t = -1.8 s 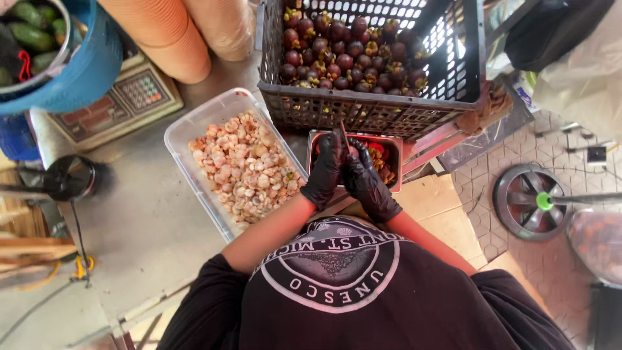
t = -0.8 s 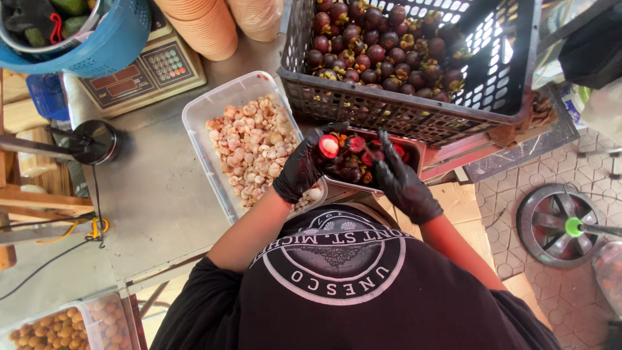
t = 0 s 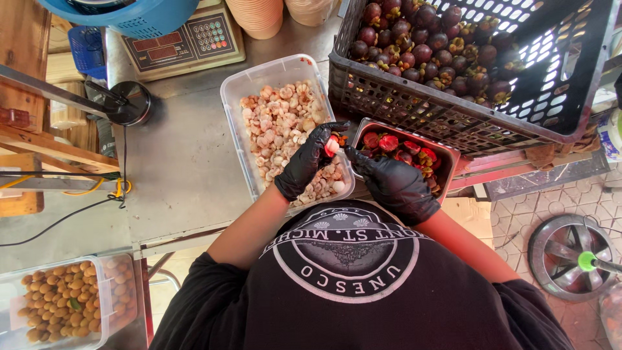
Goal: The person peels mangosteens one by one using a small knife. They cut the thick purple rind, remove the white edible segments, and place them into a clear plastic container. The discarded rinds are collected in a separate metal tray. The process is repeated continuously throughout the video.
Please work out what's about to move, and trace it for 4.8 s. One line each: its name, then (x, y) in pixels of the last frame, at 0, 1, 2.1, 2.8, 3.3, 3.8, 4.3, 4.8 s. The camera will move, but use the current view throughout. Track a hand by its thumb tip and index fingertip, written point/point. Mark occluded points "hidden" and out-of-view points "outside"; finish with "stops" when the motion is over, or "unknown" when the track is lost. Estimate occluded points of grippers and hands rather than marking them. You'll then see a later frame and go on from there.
small knife with orange handle: (348, 150) (300, 148) (303, 150) (297, 148) (340, 141) (356, 150) (448, 164) (426, 161)
purple mangosteen: (332, 146) (276, 148) (288, 146) (287, 145) (274, 131) (284, 119) hidden hidden
left hand: (326, 132)/(345, 128) (264, 138)/(278, 125) (275, 135)/(292, 123) (278, 137)/(288, 122) (261, 127)/(267, 110) (272, 113)/(282, 100) (350, 149)/(349, 143) (342, 153)/(335, 150)
right hand: (366, 178)/(350, 150) (316, 163)/(306, 146) (318, 165)/(305, 150) (310, 164)/(297, 145) (358, 159)/(340, 144) (385, 167)/(364, 155) (468, 189)/(458, 172) (446, 186)/(435, 169)

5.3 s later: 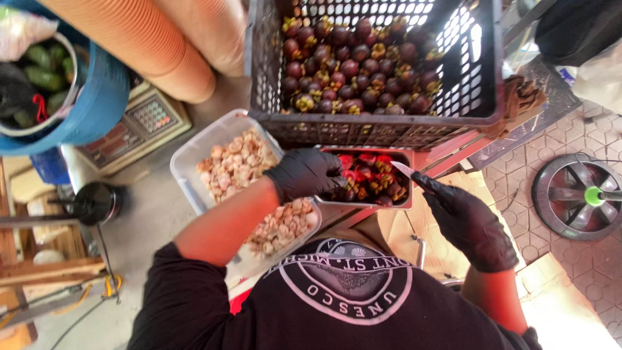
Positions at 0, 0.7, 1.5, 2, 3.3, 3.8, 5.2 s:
small knife with orange handle: (404, 170) (437, 193) (310, 172) (305, 172) (308, 171) (315, 172) (284, 193)
purple mangosteen: hidden hidden (299, 171) (278, 185) (306, 182) (264, 194) (252, 208)
left hand: (343, 184)/(339, 170) (390, 88)/(398, 80) (289, 175)/(302, 143) (303, 186)/(281, 166) (294, 185)/(299, 164) (261, 193)/(272, 165) (275, 221)/(257, 196)
right hand: (429, 203)/(421, 182) (449, 230)/(455, 201) (320, 192)/(308, 154) (327, 189)/(319, 165) (327, 188)/(318, 167) (321, 168)/(329, 192) (285, 201)/(282, 196)

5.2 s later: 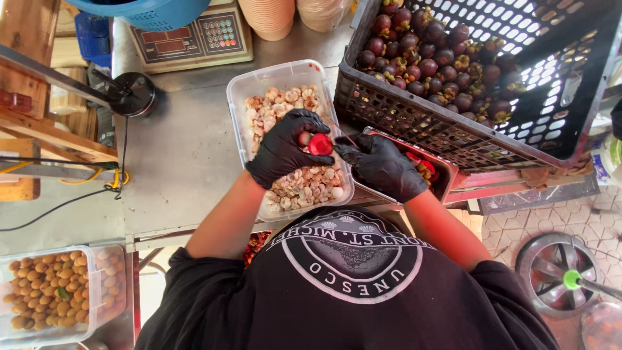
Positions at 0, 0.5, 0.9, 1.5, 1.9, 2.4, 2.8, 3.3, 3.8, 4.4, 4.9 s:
small knife with orange handle: (342, 144) (408, 161) (334, 149) (329, 146) (336, 155) (327, 155) (314, 150) (312, 147) (313, 142) (323, 145) (360, 174)
purple mangosteen: (315, 143) (315, 139) (314, 139) (317, 143) (308, 138) (291, 137) (299, 142) (298, 142) (302, 138) (312, 136) (322, 140)
left hand: (331, 165)/(324, 133) (307, 122)/(330, 116) (307, 123)/(329, 115) (312, 126)/(332, 120) (298, 126)/(313, 114) (282, 127)/(299, 113) (292, 135)/(308, 119) (289, 137)/(307, 117) (292, 130)/(306, 111) (311, 136)/(322, 118) (321, 136)/(337, 121)
right hand: (341, 152)/(336, 147) (401, 168)/(412, 173) (360, 178)/(346, 148) (347, 173)/(334, 150) (348, 161)/(337, 158) (339, 164)/(329, 160) (341, 175)/(321, 149) (334, 170)/(315, 143) (333, 168)/(318, 139) (334, 166)/(329, 146) (378, 190)/(367, 176)

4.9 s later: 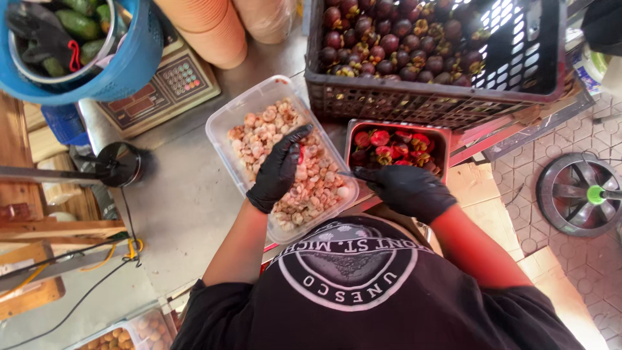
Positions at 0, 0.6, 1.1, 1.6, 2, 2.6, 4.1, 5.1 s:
small knife with orange handle: (348, 174) (522, 84) outside (599, 46) (365, 130) hidden (328, 164) (292, 195)
purple mangosteen: hidden hidden hidden outside (336, 131) (285, 186) (286, 181) (274, 186)
left hand: (299, 150)/(309, 131) (441, 117)/(441, 115) (481, 15)/(478, 12) (511, 14)/outside (310, 132)/(325, 101) (314, 189)/(278, 167) (281, 178)/(286, 156) (261, 187)/(274, 166)
right hand: (370, 184)/(356, 172) (556, 119)/(524, 90) outside outside/(587, 86) (382, 144)/(357, 113) (331, 181)/(324, 158) (336, 154)/(333, 168) (326, 212)/(300, 192)

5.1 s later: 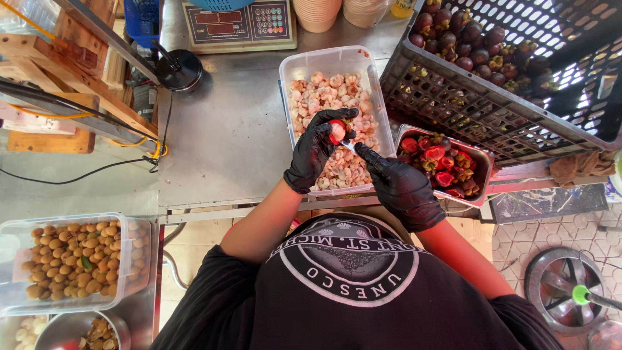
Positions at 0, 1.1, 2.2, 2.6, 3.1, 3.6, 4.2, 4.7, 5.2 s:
small knife with orange handle: (349, 146) (359, 148) (621, 182) (590, 162) (606, 168) outside (472, 108) (370, 116) (357, 105)
purple mangosteen: (336, 131) (322, 131) hidden hidden hidden hidden hidden hidden hidden
purple mangosteen: hidden hidden hidden hidden hidden (526, 21) (424, 98) (354, 113) (351, 116)
left hand: (326, 126)/(344, 114) (316, 127)/(321, 117) (469, 188)/(476, 176) (456, 194)/(472, 177) (517, 36)/(506, 30) (537, 22)/(526, 20) (415, 72)/(435, 79) (353, 119)/(360, 86) (375, 116)/(359, 93)
right hand: (373, 175)/(360, 145) (365, 147)/(365, 156) outside/(610, 208) (606, 180)/(580, 180) outside/(582, 163) outside/(601, 171) (490, 132)/(473, 90) (381, 143)/(372, 106) (368, 134)/(372, 109)

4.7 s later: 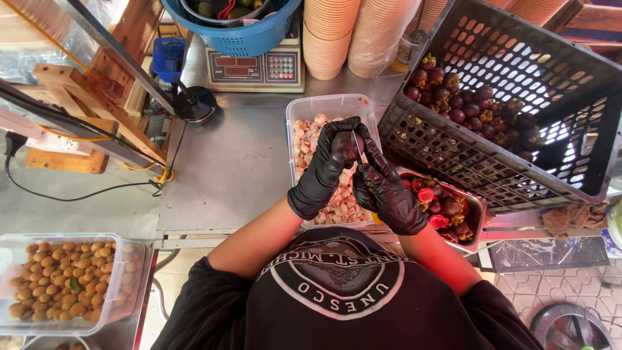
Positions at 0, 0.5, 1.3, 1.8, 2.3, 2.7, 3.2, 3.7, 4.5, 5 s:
small knife with orange handle: (361, 151) (352, 141) (413, 168) (370, 164) (317, 159) (318, 155) (323, 155) (317, 164) (324, 163) (315, 163)
purple mangosteen: (346, 147) (344, 150) (313, 145) (313, 145) (308, 148) (310, 151) (307, 150) (309, 159) (306, 156) (309, 162)
left hand: (344, 152)/(353, 125) (365, 151)/(352, 131) (292, 124)/(326, 125) (298, 129)/(313, 126) (294, 135)/(307, 127) (297, 138)/(307, 130) (292, 140)/(303, 134) (302, 146)/(316, 142) (290, 146)/(301, 139) (304, 151)/(314, 149)
right hand: (369, 175)/(364, 143) (361, 167)/(366, 146) (423, 186)/(427, 166) (404, 206)/(407, 177) (344, 190)/(332, 171) (334, 183)/(318, 158) (334, 166)/(322, 157) (342, 189)/(323, 163) (332, 171)/(320, 165) (335, 186)/(319, 162)

